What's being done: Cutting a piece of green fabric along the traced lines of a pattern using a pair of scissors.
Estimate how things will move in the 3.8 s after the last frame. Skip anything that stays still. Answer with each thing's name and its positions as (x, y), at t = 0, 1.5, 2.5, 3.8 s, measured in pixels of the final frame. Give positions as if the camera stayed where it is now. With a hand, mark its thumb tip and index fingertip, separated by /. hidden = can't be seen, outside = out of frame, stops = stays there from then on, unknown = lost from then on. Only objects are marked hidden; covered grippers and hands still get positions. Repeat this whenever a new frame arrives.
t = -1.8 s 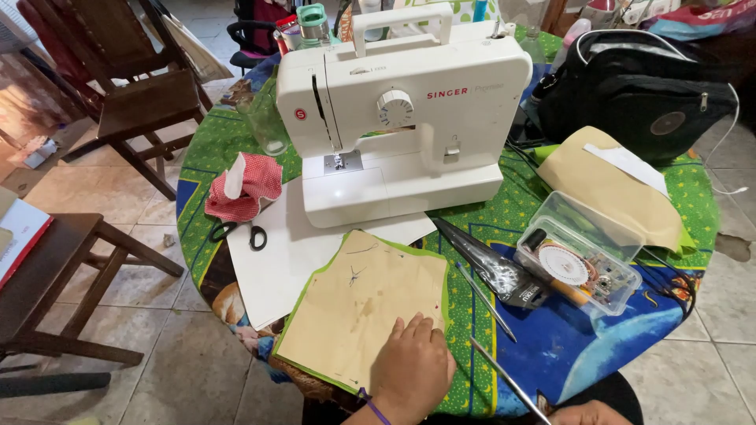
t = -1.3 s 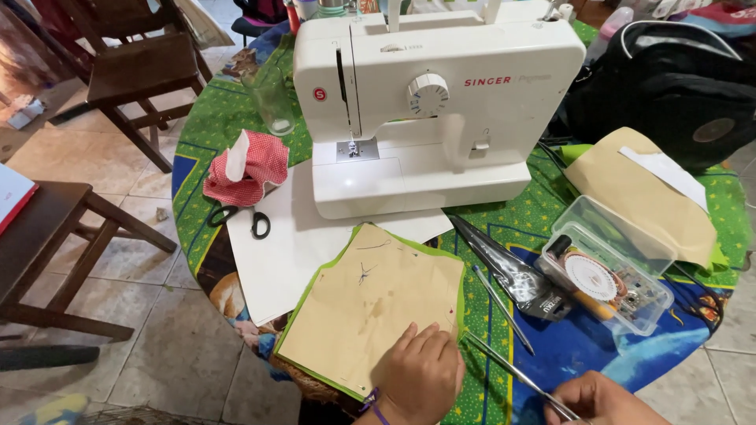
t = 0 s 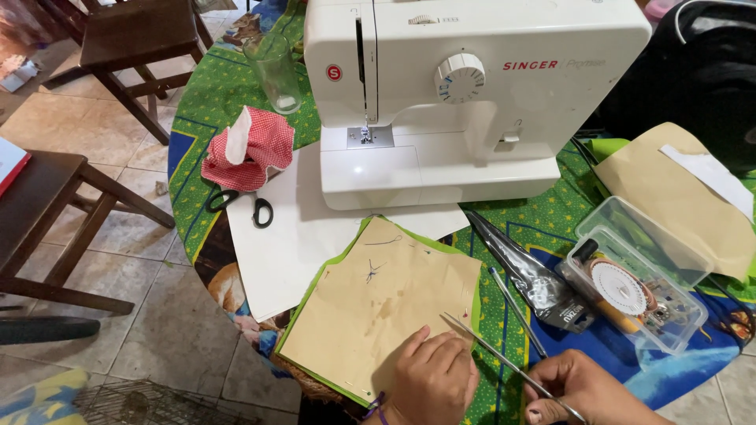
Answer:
large silver scissors: (520, 373) (495, 363) (511, 354) (514, 351)
green fabric with pinned tan paper pattern: (384, 307) (383, 316) (423, 320) (420, 325)
left hand: (468, 358)/(470, 355) (462, 349)/(469, 355) (467, 271)/(465, 260) (468, 268)/(470, 257)
right hand: (525, 416)/(551, 409) (498, 394)/(524, 406) (523, 395)/(523, 396) (518, 381)/(520, 390)

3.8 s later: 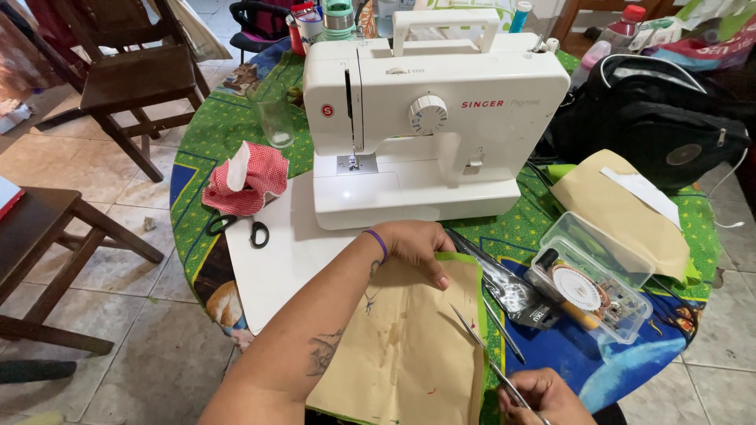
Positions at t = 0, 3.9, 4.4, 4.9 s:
large silver scissors: (496, 371) hidden (498, 297) (566, 299)
green fabric with pinned tan paper pattern: (404, 342) (431, 339) (430, 337) (432, 322)
left hand: (447, 289)/(449, 280) (471, 274)/(460, 277) (464, 267)/(436, 267) (436, 242)/(403, 236)

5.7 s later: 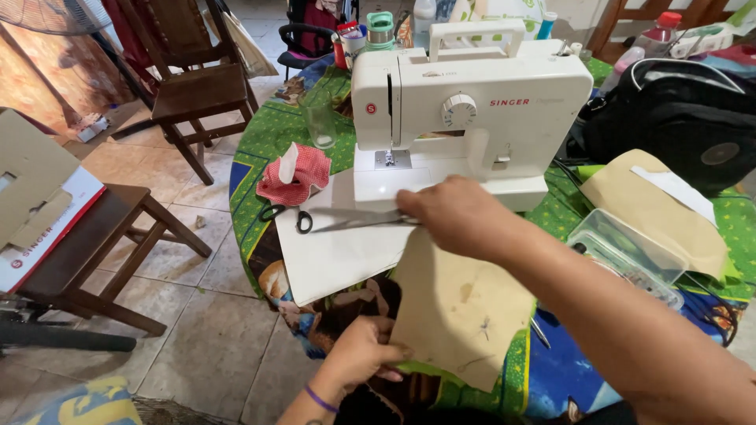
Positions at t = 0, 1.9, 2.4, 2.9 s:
large silver scissors: (396, 218) (509, 377) (514, 402) (519, 424)
left hand: (411, 352)/(414, 338) (405, 350)/(366, 302) (408, 361)/(406, 334) (416, 362)/(417, 340)
right hand: (432, 214)/(419, 219) outside/(505, 406) unknown

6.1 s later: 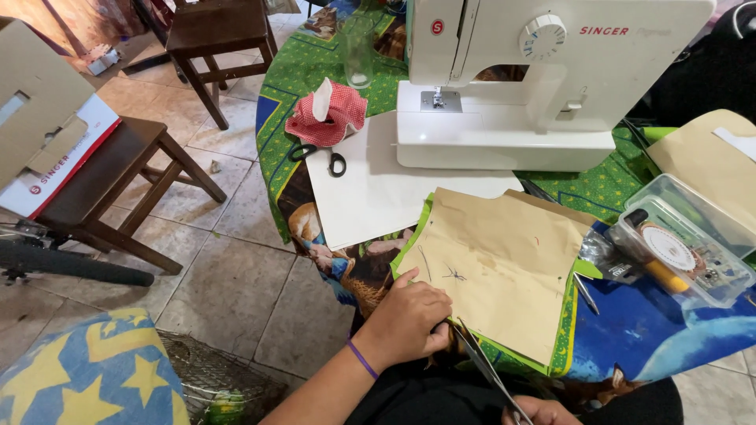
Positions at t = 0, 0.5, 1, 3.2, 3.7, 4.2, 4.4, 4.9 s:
large silver scissors: hidden (494, 377) hidden (465, 353) (467, 352) (469, 352) (473, 352) (480, 353)
left hand: (443, 324)/(447, 319) (450, 327)/(450, 318) (451, 316)/(449, 318) (460, 317)/(460, 313) (461, 319)/(460, 313) (458, 318)/(458, 317) (457, 317)/(457, 316) (452, 316)/(454, 315)

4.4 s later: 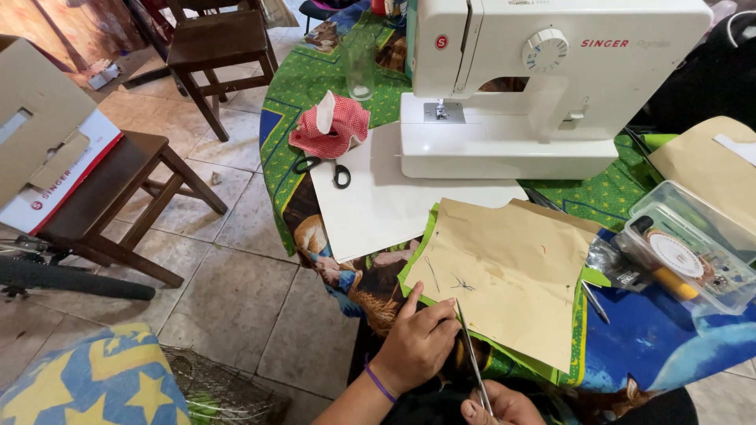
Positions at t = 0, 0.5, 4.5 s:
large silver scissors: (475, 364) (482, 364) (455, 351)
green fabric with pinned tan paper pattern: (503, 281) (502, 279) (470, 280)
left hand: (458, 329)/(457, 328) (453, 328)/(455, 327) (427, 354)/(432, 341)
right hand: (461, 401)/(482, 415) (477, 406)/(501, 408) (463, 396)/(492, 374)

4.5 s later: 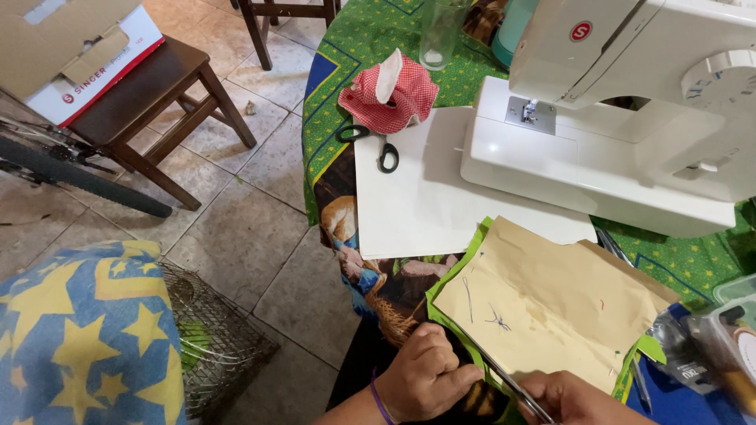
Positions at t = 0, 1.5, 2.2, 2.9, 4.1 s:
large silver scissors: (506, 378) (491, 366) (488, 363) (517, 315) (542, 300)
thin green fabric strip: (458, 335) (456, 336) (456, 337) (393, 211) (393, 211)
left hand: (475, 375)/(486, 363) (476, 381)/(485, 372) (470, 379)/(479, 367) (467, 282)/(475, 274) (491, 261)/(473, 229)
right hand: outside/(545, 418) (513, 409)/(520, 400) (502, 409)/(496, 399) (512, 354)/(519, 303) (517, 359)/(546, 290)

